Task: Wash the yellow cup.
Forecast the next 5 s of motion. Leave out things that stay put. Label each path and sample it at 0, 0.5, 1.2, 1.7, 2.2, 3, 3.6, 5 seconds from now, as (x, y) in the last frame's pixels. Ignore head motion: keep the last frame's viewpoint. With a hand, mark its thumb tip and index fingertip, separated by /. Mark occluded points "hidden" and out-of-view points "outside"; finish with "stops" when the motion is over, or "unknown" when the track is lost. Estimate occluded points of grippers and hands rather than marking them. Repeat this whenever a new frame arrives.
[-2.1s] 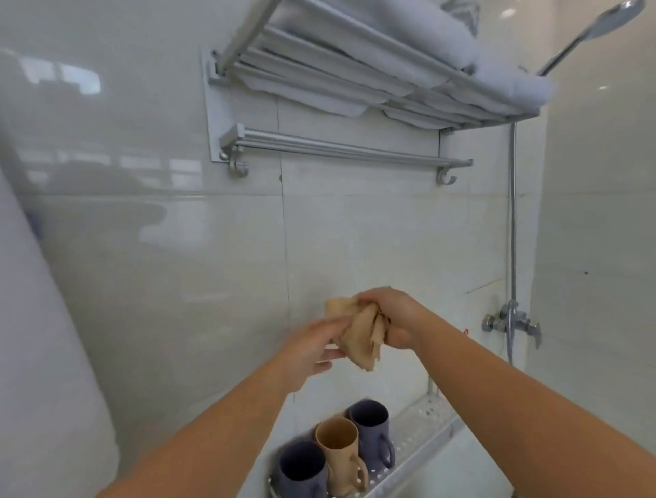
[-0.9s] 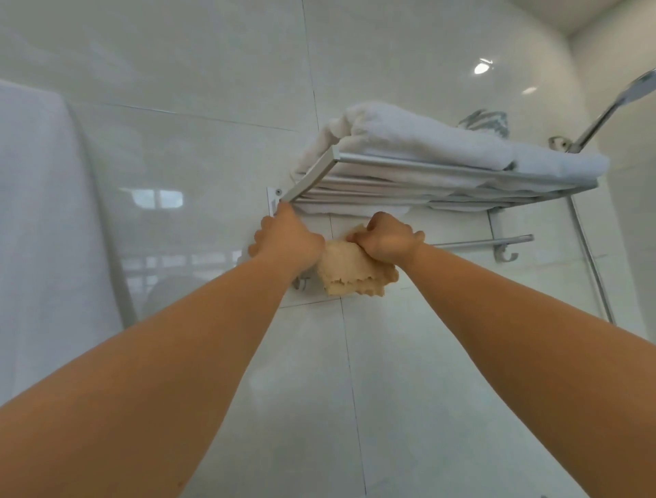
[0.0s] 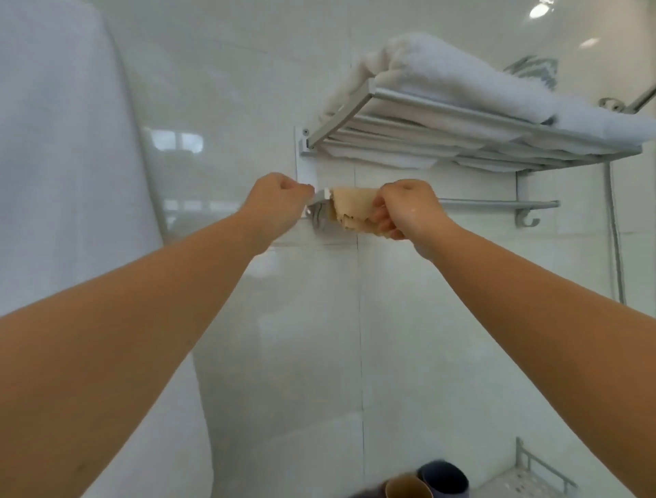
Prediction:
beige cloth: (356, 208) (309, 266) hidden hidden hidden hidden hidden hidden
left hand: (311, 183)/(303, 192) (25, 497)/outside outside outside outside outside outside outside
right hand: (382, 197)/(374, 205) (178, 474)/(167, 493) outside outside outside outside outside outside

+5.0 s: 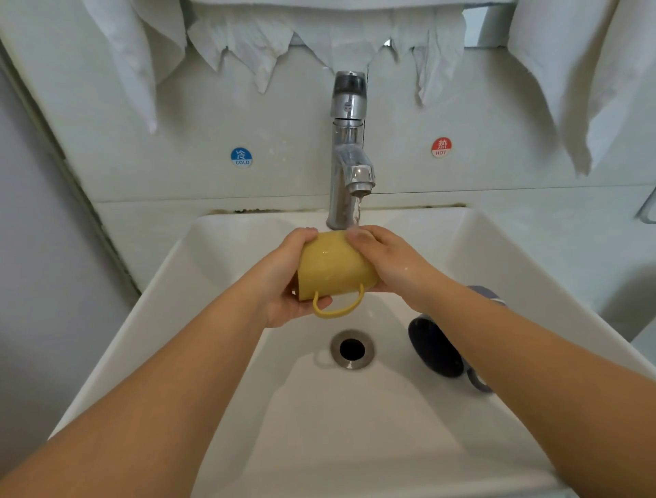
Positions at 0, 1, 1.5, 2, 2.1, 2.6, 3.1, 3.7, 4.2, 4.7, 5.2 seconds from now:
left hand: (322, 234)/(326, 256) (320, 231)/(328, 250) (324, 230)/(326, 249) (324, 227)/(324, 245) (312, 228)/(318, 246) (308, 225)/(317, 244) (308, 223)/(315, 238) (324, 225)/(316, 228) (332, 228)/(321, 226) (327, 228)/(316, 243) (333, 234)/(317, 225)
right hand: (347, 224)/(344, 231) (337, 223)/(346, 228) (356, 215)/(354, 228) (372, 213)/(359, 224) (364, 218)/(351, 224) (349, 221)/(341, 226) (348, 221)/(339, 226) (342, 219)/(344, 229) (344, 214)/(345, 233) (334, 229)/(343, 227) (339, 228)/(344, 236)

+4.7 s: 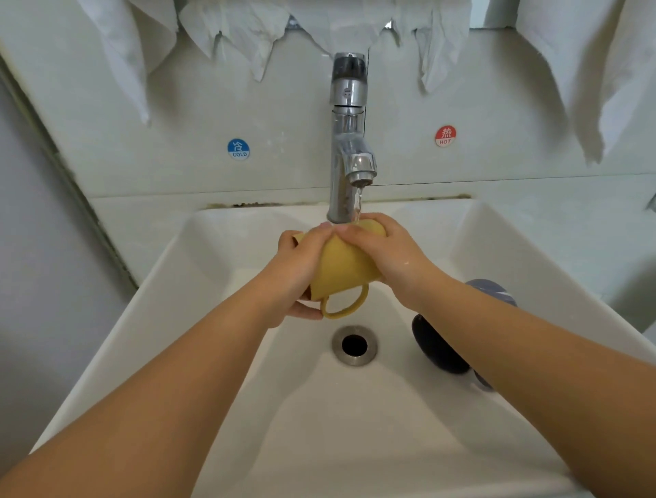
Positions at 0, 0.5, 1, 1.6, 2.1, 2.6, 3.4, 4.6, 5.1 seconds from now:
yellow mug: (342, 263) (343, 259) (343, 256) (384, 247) (368, 256) (363, 254) (354, 246) (343, 247) (329, 250)
left hand: (327, 220)/(316, 237) (334, 227)/(317, 217) (336, 224)/(320, 218) (372, 214)/(358, 211) (352, 208)/(339, 216) (327, 213)/(335, 220) (340, 214)/(340, 233) (362, 248)/(344, 210) (340, 260)/(324, 214)
right hand: (334, 221)/(344, 219) (340, 220)/(345, 229) (352, 210)/(349, 222) (382, 203)/(381, 215) (368, 206)/(368, 215) (371, 202)/(370, 216) (364, 204)/(359, 206) (348, 209)/(354, 204) (336, 232)/(339, 207)

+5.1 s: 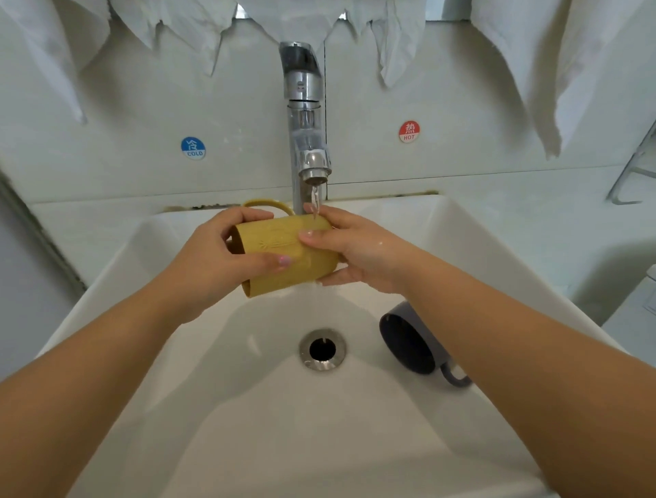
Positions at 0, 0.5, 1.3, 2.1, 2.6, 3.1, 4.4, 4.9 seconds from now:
yellow mug: (288, 253) (292, 247) (298, 241) (307, 256) (308, 254) (296, 271) (266, 263) (269, 257)
left hand: (294, 263)/(281, 214) (311, 242)/(279, 210) (324, 250)/(282, 217) (307, 236)/(296, 215) (289, 217)/(269, 236) (283, 232)/(274, 242) (275, 225)/(268, 246) (294, 237)/(244, 229)
right hand: (295, 234)/(300, 207) (303, 204)/(309, 206) (310, 204)/(321, 216) (296, 213)/(306, 217) (297, 224)/(306, 228) (307, 214)/(329, 243) (286, 233)/(282, 247) (310, 226)/(304, 234)

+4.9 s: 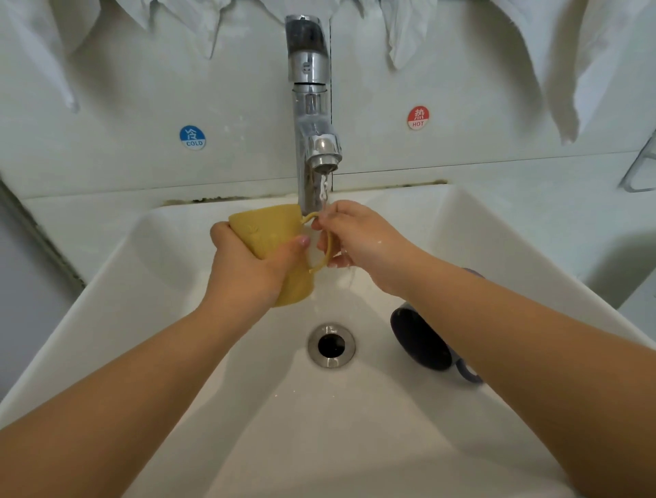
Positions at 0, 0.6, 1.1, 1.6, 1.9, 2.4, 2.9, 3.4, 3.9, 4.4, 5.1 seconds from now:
yellow mug: (276, 251) (291, 254) (298, 263) (289, 245) (303, 268) (301, 263) (315, 275) (324, 270) (321, 256) (340, 237) (338, 250)
left hand: (301, 229)/(249, 221) (315, 226)/(261, 221) (334, 239)/(287, 229) (279, 244)/(275, 228) (294, 305)/(300, 260) (287, 297)/(299, 248) (293, 301)/(309, 265) (323, 248)/(317, 253) (299, 223)/(308, 240) (306, 210)/(309, 209) (306, 209)/(319, 217)
right hand: (318, 217)/(312, 225) (324, 209)/(321, 222) (319, 193)/(329, 224) (320, 211)/(305, 229) (316, 211)/(309, 225) (305, 214)/(304, 209) (306, 238)/(317, 240) (309, 221)/(322, 236) (317, 203)/(327, 214) (346, 177)/(353, 193) (342, 192)/(347, 212)

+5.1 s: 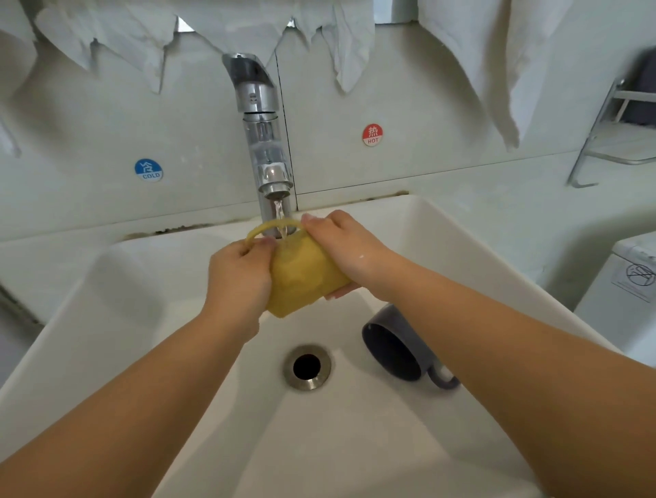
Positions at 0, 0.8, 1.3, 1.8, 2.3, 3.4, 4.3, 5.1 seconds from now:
yellow mug: (303, 271) (284, 274) (282, 281) (279, 275) (266, 274) (274, 264) (267, 257) (273, 288)
left hand: (267, 233)/(280, 240) (256, 261)/(260, 261) (276, 255)/(285, 257) (264, 247)/(262, 243) (256, 250)/(246, 235) (263, 263)/(260, 242) (250, 244)/(274, 263) (273, 298)/(275, 268)
right hand: (301, 214)/(310, 232) (280, 227)/(297, 236) (283, 225)/(291, 238) (272, 229)/(284, 235) (281, 225)/(275, 240) (275, 256)/(274, 266) (254, 248)/(275, 243) (285, 217)/(271, 250)

